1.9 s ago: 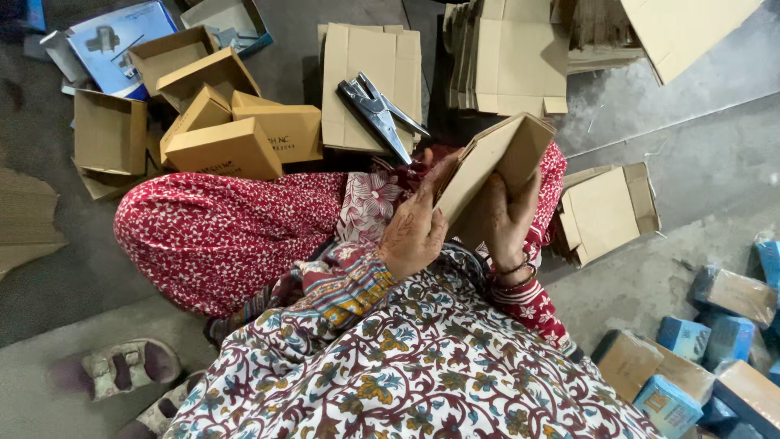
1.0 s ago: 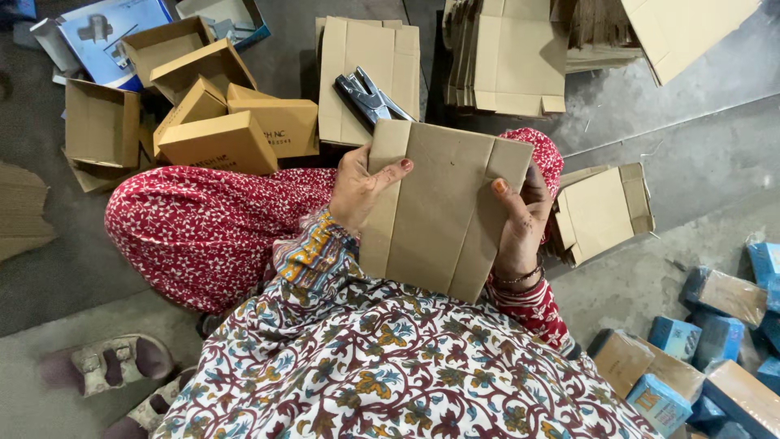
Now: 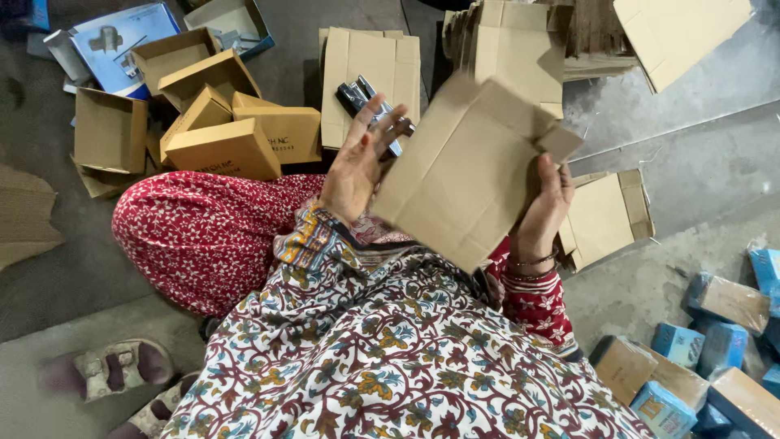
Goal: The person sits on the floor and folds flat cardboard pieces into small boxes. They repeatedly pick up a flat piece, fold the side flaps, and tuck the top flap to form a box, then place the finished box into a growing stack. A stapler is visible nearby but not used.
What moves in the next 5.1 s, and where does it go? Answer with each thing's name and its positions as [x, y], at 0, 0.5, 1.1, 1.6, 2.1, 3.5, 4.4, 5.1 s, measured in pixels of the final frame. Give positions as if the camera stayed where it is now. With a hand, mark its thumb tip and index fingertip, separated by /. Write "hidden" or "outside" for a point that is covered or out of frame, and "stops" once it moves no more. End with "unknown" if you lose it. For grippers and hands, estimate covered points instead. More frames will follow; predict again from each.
brown creased cardboard blanks: [469, 171] [425, 131] [434, 217] [440, 234] [456, 217] [438, 211] [620, 206] [630, 210]
brown creased cardboard blanks: [679, 29] [679, 29] [679, 29] [679, 29] [679, 29] [679, 29] hidden outside
left hand: [372, 141]/[380, 102] [371, 132]/[367, 116] [411, 157]/[406, 133] [412, 172]/[396, 185] [446, 177]/[442, 132] [433, 170]/[457, 133] [500, 133]/[507, 111] [452, 146]/[460, 130]
right hand: [546, 159]/[545, 149] [467, 197]/[475, 169] [500, 178]/[500, 177] [496, 176]/[501, 167] [527, 189]/[540, 160] [500, 189]/[524, 141] [678, 214]/[713, 215] [779, 11]/[776, 5]

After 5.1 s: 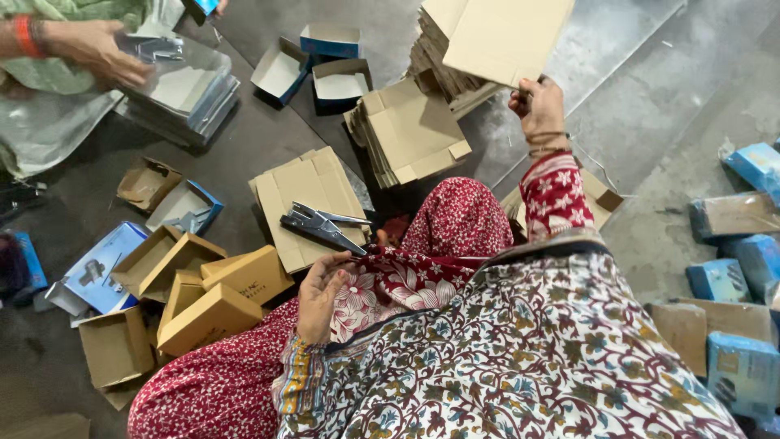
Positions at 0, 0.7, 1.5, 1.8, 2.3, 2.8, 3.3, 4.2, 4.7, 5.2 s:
brown creased cardboard blanks: [509, 30] [315, 261] [312, 288] [316, 312] [299, 332] [322, 330] [286, 233] [332, 323] [371, 307] [361, 312]
left hand: [344, 270]/[347, 254] [307, 275]/[292, 250] [292, 280]/[284, 260] [292, 278]/[291, 265] [289, 276]/[273, 254] [284, 279]/[268, 274] [262, 270]/[264, 256] [305, 279]/[292, 297] [326, 260]/[321, 249] [329, 273]/[320, 272]
right hand: [519, 68]/[517, 63] [376, 242]/[370, 203] [377, 268]/[376, 227] [384, 264]/[376, 224] [378, 269]/[372, 270] [377, 240]/[363, 226] [368, 295]/[365, 273] [382, 240]/[385, 241] [413, 257]/[390, 245] [394, 249]/[383, 236]

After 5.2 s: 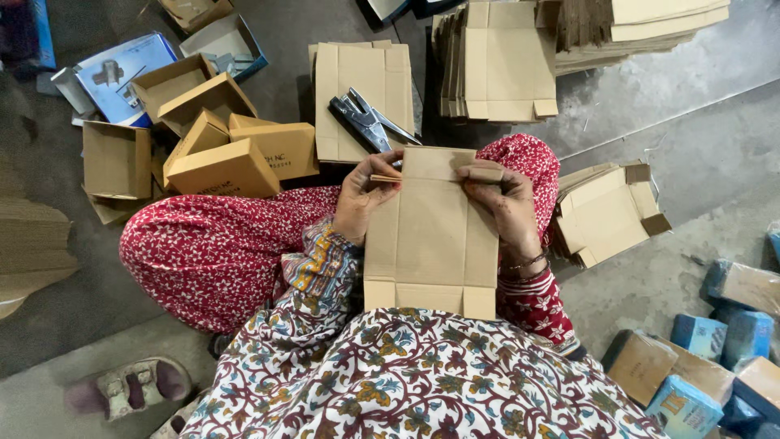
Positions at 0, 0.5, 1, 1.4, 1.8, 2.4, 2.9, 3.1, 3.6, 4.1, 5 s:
brown creased cardboard blanks: [431, 234] [434, 251] [495, 175] [647, 199] [641, 196] [589, 215] stops
brown creased cardboard blanks: [668, 12] [668, 12] [668, 12] [668, 12] [668, 12] [668, 12] [668, 12] outside outside [346, 103] [373, 229]
left hand: [399, 184]/[394, 179] [400, 202]/[428, 188] [421, 148]/[412, 95] [427, 145]/[432, 121] [404, 151]/[408, 130] [395, 156]/[400, 141] [394, 147]/[398, 136] [397, 149]/[402, 138] [392, 143]/[397, 132] [310, 117]/[325, 106] [340, 173]/[347, 134]
right hand: [472, 188]/[468, 170] [473, 210]/[442, 197] [533, 197]/[561, 158] [638, 217]/[681, 209] [641, 201]/[704, 201] outside outside outside outside [432, 190]/[420, 155] [441, 192]/[434, 155]

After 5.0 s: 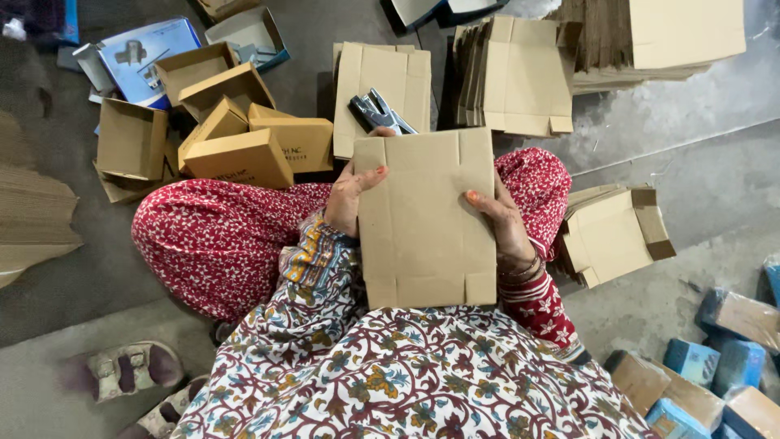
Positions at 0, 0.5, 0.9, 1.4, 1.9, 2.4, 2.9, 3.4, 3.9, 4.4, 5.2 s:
brown creased cardboard blanks: [427, 219] [435, 180] [469, 171] [431, 189] [414, 214] [420, 237] [462, 124] [427, 188] [426, 222] [438, 235] [440, 227]
left hand: [383, 169]/[389, 134] [399, 164]/[393, 132] [414, 182]/[398, 136] [392, 158]/[391, 143] [394, 164]/[392, 149] [387, 174]/[368, 185] [382, 166]/[372, 114] [374, 164]/[370, 151] [403, 170]/[398, 146] [408, 179]/[392, 185] [409, 194]/[413, 143]
right hand: [474, 196]/[468, 161] [478, 176]/[480, 147] [482, 188]/[507, 160] [472, 193]/[491, 152] [473, 194]/[478, 179] [477, 182]/[480, 182] [513, 159]/[516, 157] [500, 186]/[497, 157] [489, 194]/[487, 195] [485, 180]/[489, 178] [480, 192]/[469, 179]

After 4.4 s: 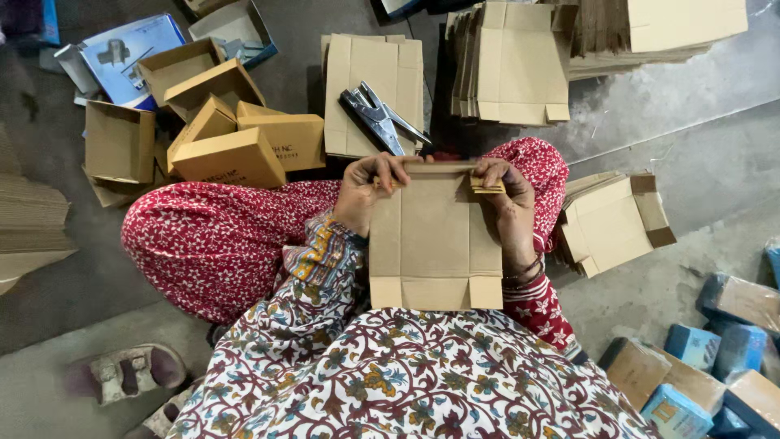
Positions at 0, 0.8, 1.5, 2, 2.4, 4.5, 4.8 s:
brown creased cardboard blanks: [435, 237] [439, 227] [637, 231] [647, 248] [637, 240] [645, 172] [645, 172]
left hand: [402, 179]/[385, 187] [404, 195]/[406, 141] [407, 190]/[405, 139] [494, 213]/[491, 171] [486, 199]/[489, 150] [703, 298]/outside [564, 198]/[586, 186]
right hand: [484, 179]/[488, 176] [478, 192]/[466, 179] [650, 239]/[674, 220] [681, 249]/[712, 231] [681, 239]/[716, 221] [649, 131]/[700, 97] [666, 32]/[697, 6]

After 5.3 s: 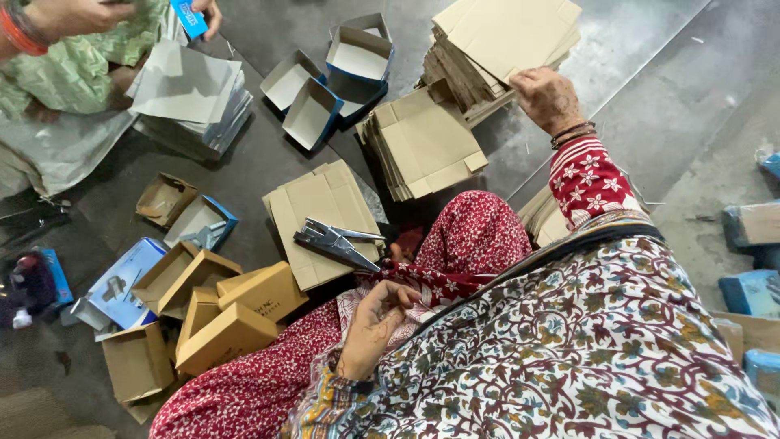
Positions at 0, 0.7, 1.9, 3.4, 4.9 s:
brown creased cardboard blanks: [507, 29] [507, 29] [514, 60] [383, 309] [389, 367]
left hand: [406, 312]/[406, 303] [423, 283]/[424, 276] [397, 294]/[394, 281] [350, 346]/[309, 321] [334, 342]/[322, 328]
right hand: [511, 88]/[507, 78] [519, 39]/[539, 11] [583, 106]/[585, 82] [408, 326]/[414, 293] [410, 318]/[404, 314]

